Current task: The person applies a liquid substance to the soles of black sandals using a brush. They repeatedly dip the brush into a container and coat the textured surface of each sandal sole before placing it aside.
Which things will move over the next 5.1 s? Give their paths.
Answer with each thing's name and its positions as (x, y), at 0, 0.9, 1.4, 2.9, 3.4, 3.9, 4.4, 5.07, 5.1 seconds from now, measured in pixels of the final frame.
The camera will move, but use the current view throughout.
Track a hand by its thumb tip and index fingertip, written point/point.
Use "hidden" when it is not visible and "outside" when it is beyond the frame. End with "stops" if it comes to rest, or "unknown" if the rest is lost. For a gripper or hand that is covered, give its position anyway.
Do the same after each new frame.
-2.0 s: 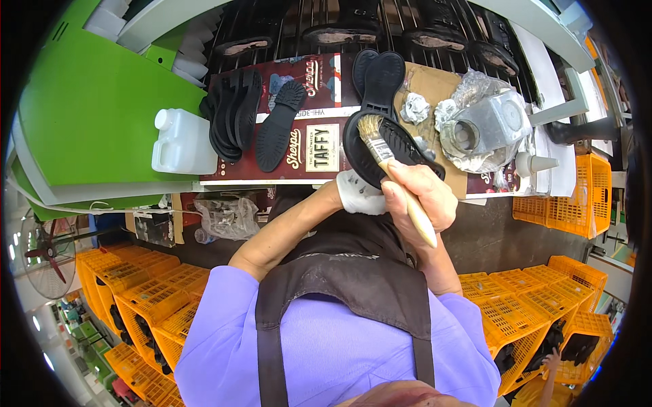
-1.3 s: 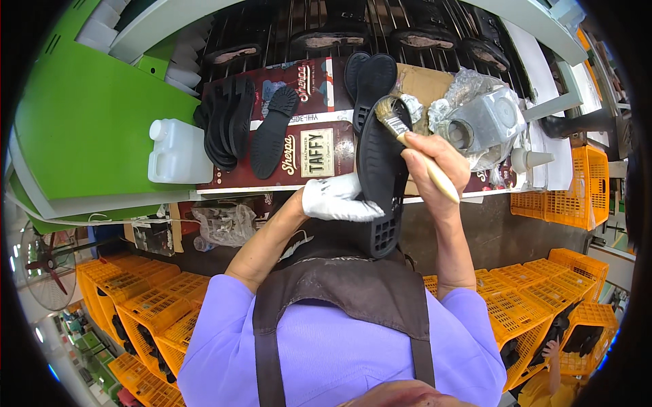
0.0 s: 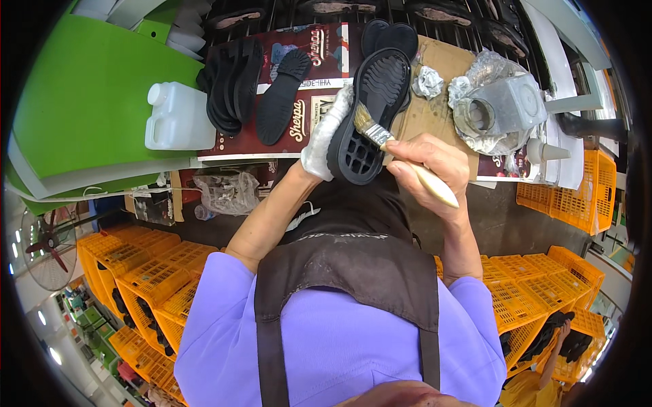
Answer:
wooden-handled brush: (403, 156) (394, 185) (390, 185) (415, 170) (451, 132) (430, 142) (386, 186) (384, 193) (387, 188)
black rubber sole: (370, 116) (375, 148) (372, 161) (373, 146) (373, 154) (370, 131) (358, 132) (354, 124) (355, 124)
left hand: (337, 90)/(379, 89) (372, 129)/(394, 123) (366, 173)/(387, 152) (331, 106)/(384, 137) (350, 128)/(386, 145) (350, 141)/(362, 140) (324, 112)/(365, 117) (328, 116)/(364, 124) (329, 117)/(364, 122)
right hand: (389, 164)/(393, 147) (383, 209)/(384, 180) (389, 203)/(378, 188) (422, 191)/(411, 180) (445, 135)/(442, 122) (414, 136)/(413, 140) (392, 200)/(376, 191) (380, 193)/(372, 184) (379, 196)/(370, 189)

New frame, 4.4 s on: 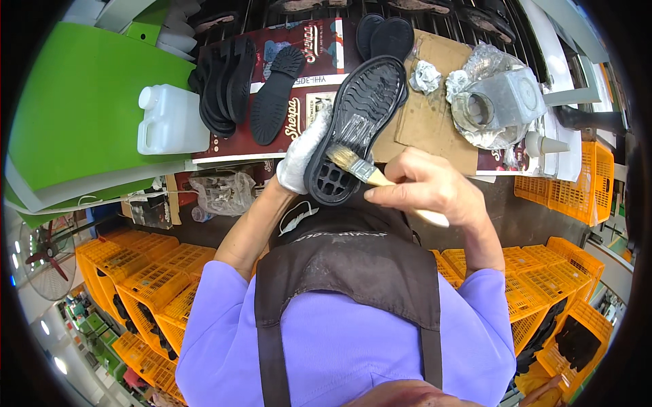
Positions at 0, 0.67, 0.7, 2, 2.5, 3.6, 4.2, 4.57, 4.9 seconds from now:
wooden-handled brush: (387, 185) (386, 193) (388, 187) (396, 128) (420, 105) (402, 131) (396, 128) (396, 130) (384, 138)
black rubber sole: (357, 129) (352, 122) (353, 122) (353, 127) (354, 137) (305, 81) (331, 92) (341, 100) (353, 107)
left hand: (321, 110)/(363, 114) (325, 114)/(362, 121) (326, 115)/(362, 119) (317, 105)/(362, 115) (332, 117)/(370, 128) (299, 113)/(329, 78) (287, 83)/(345, 85) (299, 83)/(350, 88) (307, 89)/(363, 97)
right hand: (394, 199)/(377, 191) (381, 192)/(373, 184) (381, 196)/(371, 189) (396, 137)/(382, 127) (414, 105)/(408, 93) (393, 110)/(381, 131) (391, 122)/(379, 124) (387, 138)/(382, 134) (384, 141)/(373, 141)

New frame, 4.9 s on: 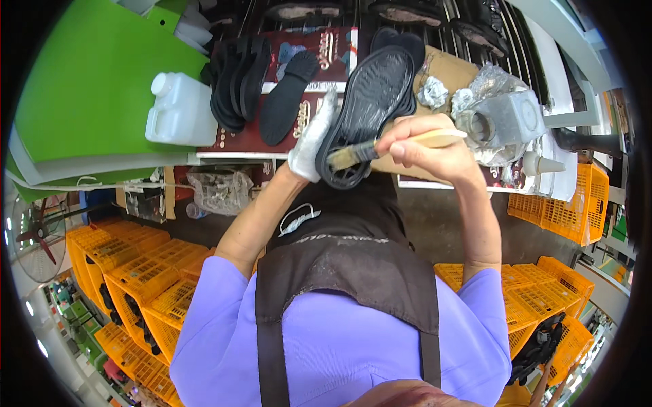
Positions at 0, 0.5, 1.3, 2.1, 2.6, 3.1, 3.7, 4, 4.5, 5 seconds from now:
wooden-handled brush: (395, 147) (411, 157) (438, 144) (477, 158) (468, 154) (510, 148) (498, 134) (505, 151) (505, 161) (497, 157)
black rubber sole: (365, 115) (366, 136) (368, 123) outside hidden hidden hidden hidden hidden hidden
black rubber sole: (286, 98) (286, 98) (286, 98) (286, 98) (286, 98) (290, 98) (305, 113) (311, 106) (357, 99) (353, 94)
left hand: (323, 93)/(375, 106) (319, 94)/(378, 120) (330, 110)/(373, 123) outside (318, 76)/(295, 45) (293, 118)/(240, 91) (278, 120)/(310, 124) (279, 114)/(321, 125) (318, 111)/(368, 123) (321, 113)/(374, 108)
right hand: (395, 148)/(384, 148) (412, 175)/(398, 168) (427, 156)/(424, 137) (476, 164)/(473, 152) (462, 154)/(459, 143) (501, 139)/(502, 137) (488, 127)/(489, 130) (501, 142)/(499, 140) (505, 151)/(500, 153) (491, 160)/(491, 150)

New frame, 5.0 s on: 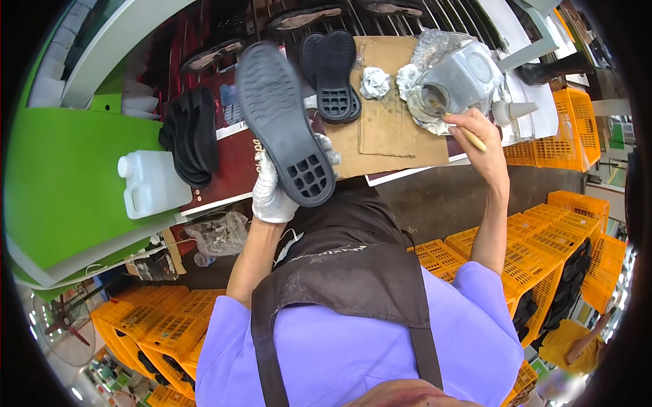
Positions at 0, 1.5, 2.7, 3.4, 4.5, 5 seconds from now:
wooden-handled brush: (458, 125) (396, 144) (353, 165) (335, 173) (374, 163) (348, 171)
black rubber sole: (283, 124) (293, 134) (304, 142) (318, 138) (316, 140) (325, 138)
left hand: (258, 155)/(311, 127) (365, 134)/(340, 83) (340, 129)/(333, 88) (334, 121)/(352, 103) (369, 152)/(352, 102) (369, 159)/(368, 130)
right hand: (453, 130)/(450, 120) (377, 150)/(392, 130) (337, 171)/(344, 150) (323, 177)/(328, 157) (363, 156)/(365, 145) (334, 168)/(339, 157)

